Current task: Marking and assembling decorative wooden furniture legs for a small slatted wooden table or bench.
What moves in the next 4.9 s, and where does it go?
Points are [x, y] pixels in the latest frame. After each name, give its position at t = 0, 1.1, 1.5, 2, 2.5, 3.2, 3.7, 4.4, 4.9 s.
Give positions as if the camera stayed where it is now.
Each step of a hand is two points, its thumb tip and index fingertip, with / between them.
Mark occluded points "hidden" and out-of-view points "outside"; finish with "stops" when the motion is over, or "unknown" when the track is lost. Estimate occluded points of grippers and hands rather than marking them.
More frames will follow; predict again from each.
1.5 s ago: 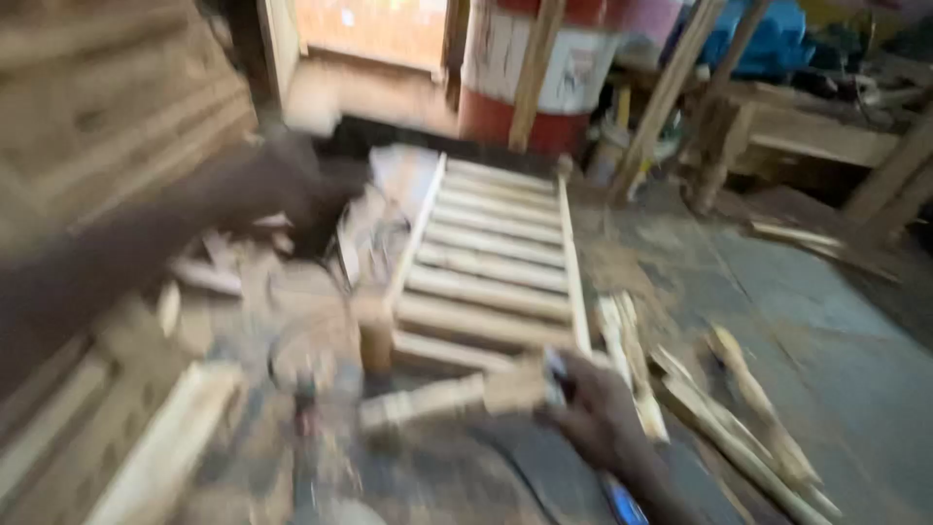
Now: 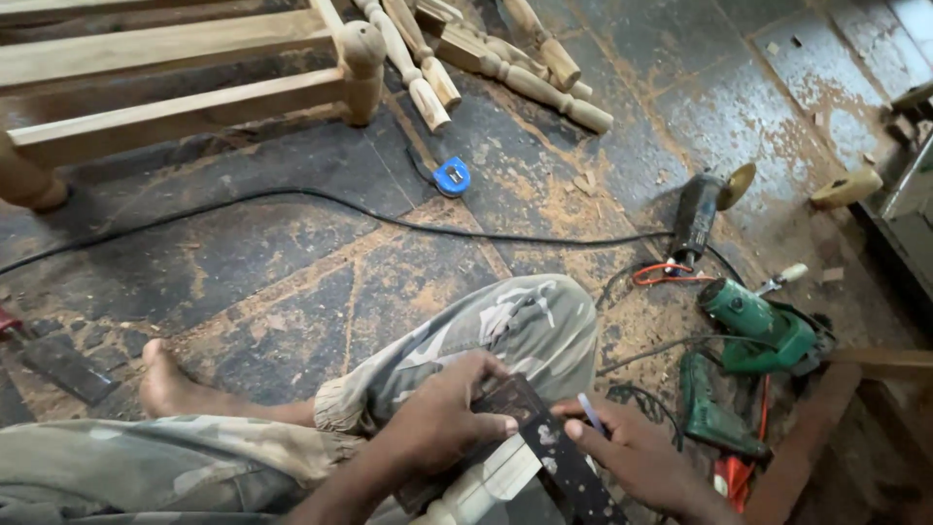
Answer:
turned wooden leg: [469, 496] [519, 467] [521, 467] [522, 471] [523, 469] [521, 468] [520, 470] [529, 462] [438, 457]
dark metal try square: [547, 435] [550, 453] [550, 449] [551, 452] [552, 443] [546, 433] [542, 426] [565, 401] [654, 342]
blue ballpoint pen: [592, 414] [592, 441] [592, 438] [597, 441] [624, 476] [611, 511] [595, 507] [622, 445] [682, 397]
left hand: [511, 430]/[504, 388] [534, 483]/[509, 396] [539, 487]/[510, 399] [539, 492]/[510, 402] [540, 492]/[513, 402] [537, 495]/[511, 402] [538, 486]/[511, 404] [528, 503]/[516, 413] [409, 510]/[421, 443]
right hand: [571, 428]/[555, 415] [562, 445]/[574, 460] [566, 444]/[576, 460] [570, 448]/[570, 461] [602, 458]/[591, 446] [576, 480]/[578, 474] [559, 475]/[560, 459] [587, 466]/[604, 426] [637, 399]/[672, 384]

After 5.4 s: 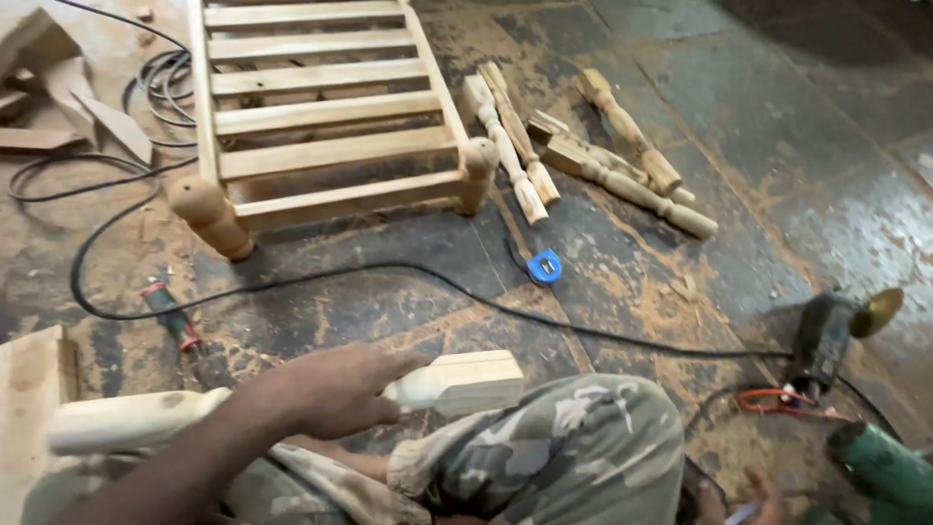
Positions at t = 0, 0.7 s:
turned wooden leg: [284, 404] [206, 113]
blue ballpoint pen: [629, 450] [371, 300]
left hand: [403, 420]/[424, 364] [250, 273]/[218, 218]

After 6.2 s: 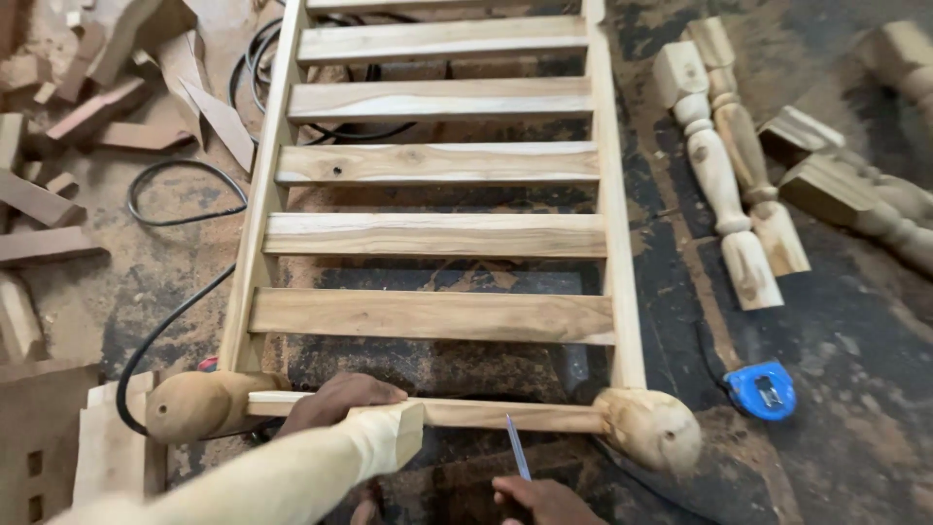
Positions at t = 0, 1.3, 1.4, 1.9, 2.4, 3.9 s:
turned wooden leg: [248, 481] [398, 425] [397, 430] [390, 402] [372, 448] outside
blue ballpoint pen: [518, 452] outside outside outside outside [460, 293]
slatted wooden table frame: [437, 160] [437, 160] [437, 160] [437, 160] [437, 160] [393, 158]
left hand: outside/[404, 514] outside outside outside outside outside
right hand: [510, 512]/[502, 488] outside outside outside/[447, 521] outside/[449, 523] [449, 318]/[439, 297]

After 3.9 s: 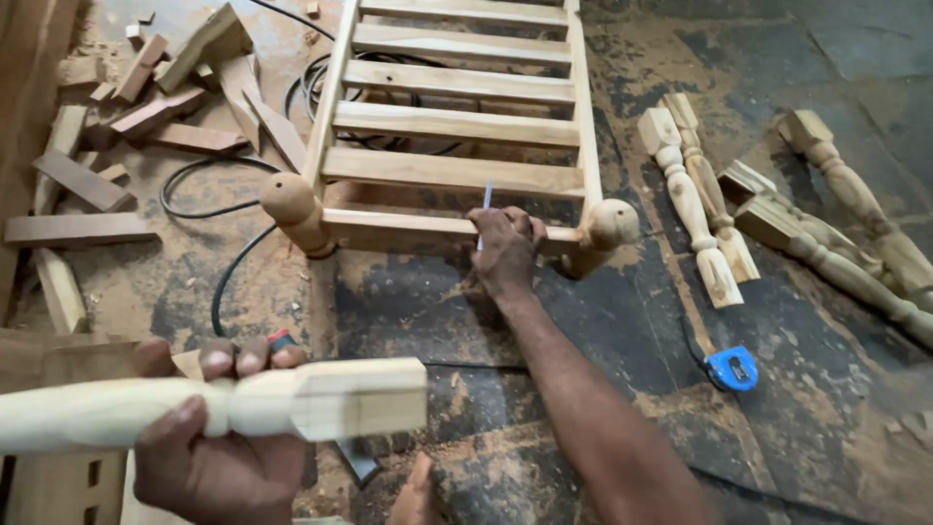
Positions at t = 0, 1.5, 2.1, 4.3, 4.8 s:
turned wooden leg: [204, 408] [323, 230] [483, 341] [505, 479] [505, 479]
turned wooden leg: [690, 204] [690, 204] [690, 204] [516, 374] [536, 408]
blue ballpoint pen: [484, 216] outside [599, 308] hidden hidden
black power cable: [466, 366] [847, 36] [640, 144] stops
left hand: [197, 413]/[165, 363] [337, 238]/[347, 235] [493, 366]/[487, 331] [327, 391]/[418, 319] outside/[495, 520]
right hand: [473, 241]/[470, 217] [895, 61]/[930, 45] [593, 361]/[595, 327] unknown

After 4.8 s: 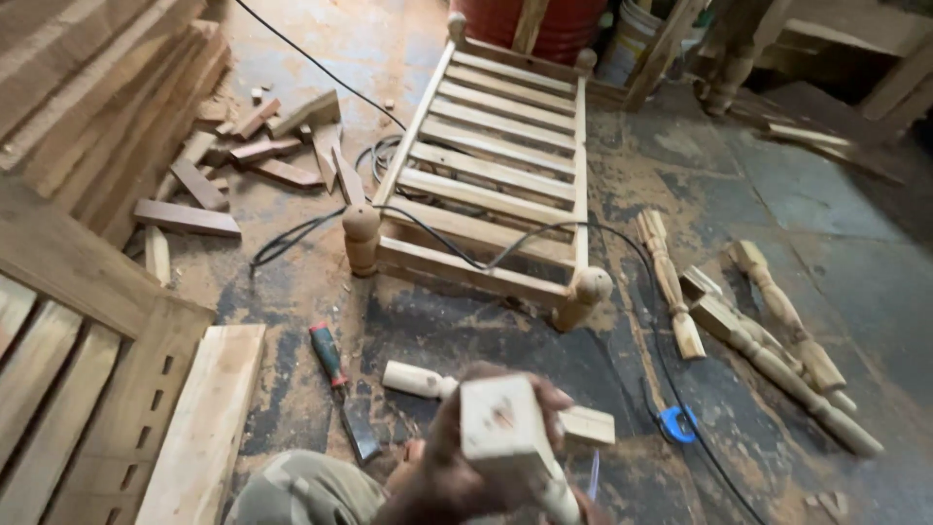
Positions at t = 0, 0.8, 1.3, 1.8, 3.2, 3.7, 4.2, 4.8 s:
turned wooden leg: [518, 445] [539, 519] [540, 510] [514, 478] [430, 454] [426, 448] [423, 475] [441, 484]
blue ballpoint pen: hidden [677, 482] [649, 485] outside [681, 475] [666, 476] [635, 474] [629, 479]
left hand: [528, 469]/[515, 371] outside/[594, 510] outside/[585, 486] outside/[564, 508] [520, 494]/[548, 468] [513, 490]/[541, 469] [515, 519]/[540, 480] [520, 495]/[515, 512]

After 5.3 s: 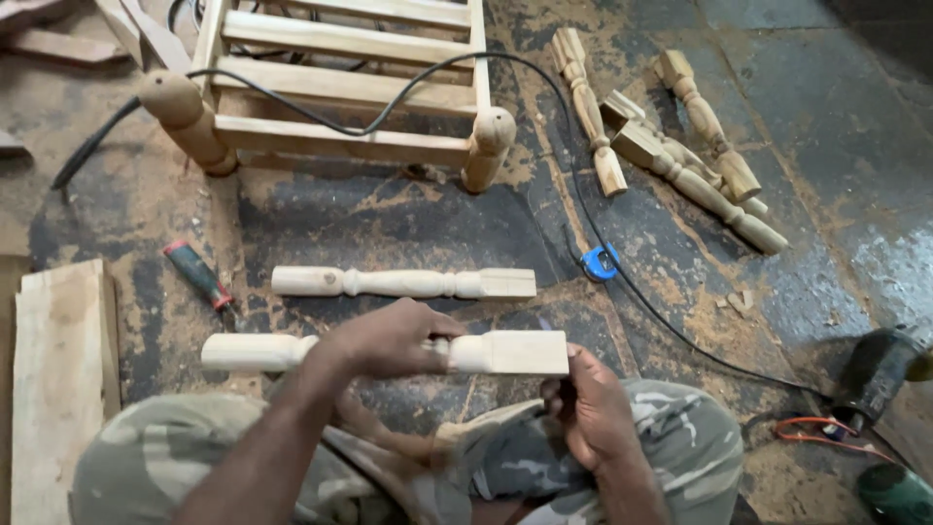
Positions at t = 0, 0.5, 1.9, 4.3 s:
turned wooden leg: [383, 353] [403, 239] [411, 243] [399, 246]
blue ballpoint pen: [547, 325] [592, 232] [541, 251] hidden
left hand: [447, 367]/[464, 350] [451, 258]/[475, 235] [467, 298]/[477, 234] [606, 486]/[565, 480]
right hand: [572, 345]/[548, 349] [567, 261]/[566, 246] [517, 290]/[527, 264] outside

